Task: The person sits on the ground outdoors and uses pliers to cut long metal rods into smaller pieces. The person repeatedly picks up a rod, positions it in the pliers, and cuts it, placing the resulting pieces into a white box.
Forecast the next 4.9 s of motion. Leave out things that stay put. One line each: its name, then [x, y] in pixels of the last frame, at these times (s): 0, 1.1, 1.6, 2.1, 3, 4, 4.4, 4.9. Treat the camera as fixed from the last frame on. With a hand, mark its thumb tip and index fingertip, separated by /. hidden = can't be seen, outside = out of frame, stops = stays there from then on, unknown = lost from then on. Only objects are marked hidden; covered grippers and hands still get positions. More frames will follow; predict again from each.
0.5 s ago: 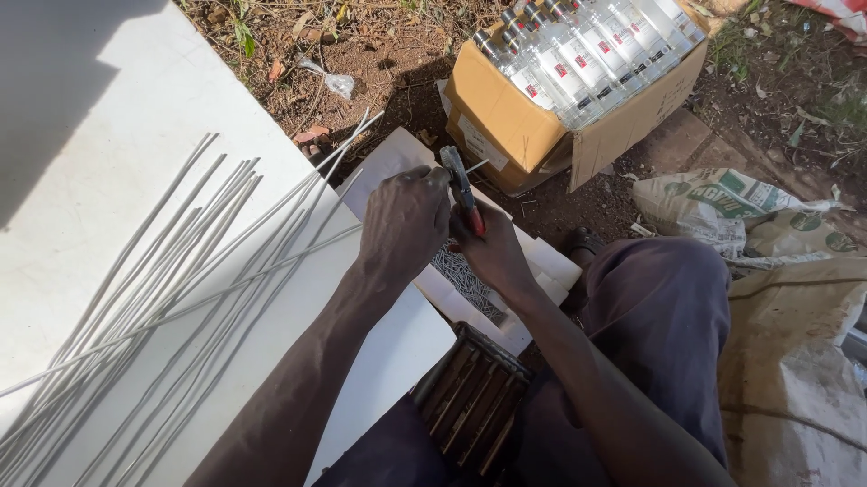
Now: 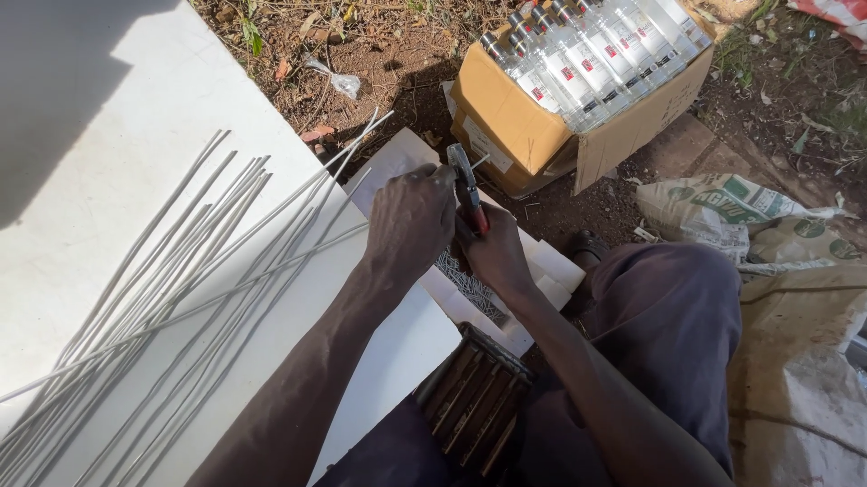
red-handled pliers: [469, 195] [474, 222] [495, 209] [481, 215] [466, 211] stops
long thin metal rods (pair): [249, 281] [246, 286] [250, 289] [248, 285] [250, 302] [245, 308] stops
left hand: [441, 197]/[445, 193] [441, 183]/[438, 200] [433, 196]/[436, 199] [431, 202]/[433, 167] [442, 208]/[438, 122] stops
right hand: [451, 224]/[448, 234] [479, 215]/[455, 250] [485, 221]/[488, 230] [477, 227]/[471, 216] [450, 220]/[452, 235] [453, 224]/[439, 213] [451, 221]/[441, 204] [459, 228]/[449, 215]

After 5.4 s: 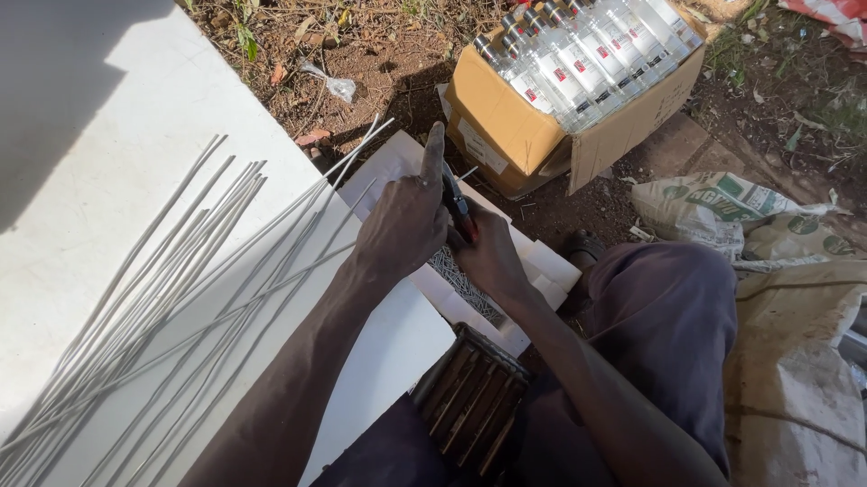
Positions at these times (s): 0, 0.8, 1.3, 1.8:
red-handled pliers: [458, 208] [474, 215] [476, 205] [482, 226]
long thin metal rods (pair): [241, 307] [245, 288] [246, 284] [243, 258]
left hand: [435, 213]/[436, 126] [435, 211]/[430, 201] [433, 213]/[427, 218] [433, 202]/[427, 212]
right hand: [445, 226]/[447, 214] [469, 224]/[454, 237] [476, 228]/[485, 212] [472, 229]/[456, 229]

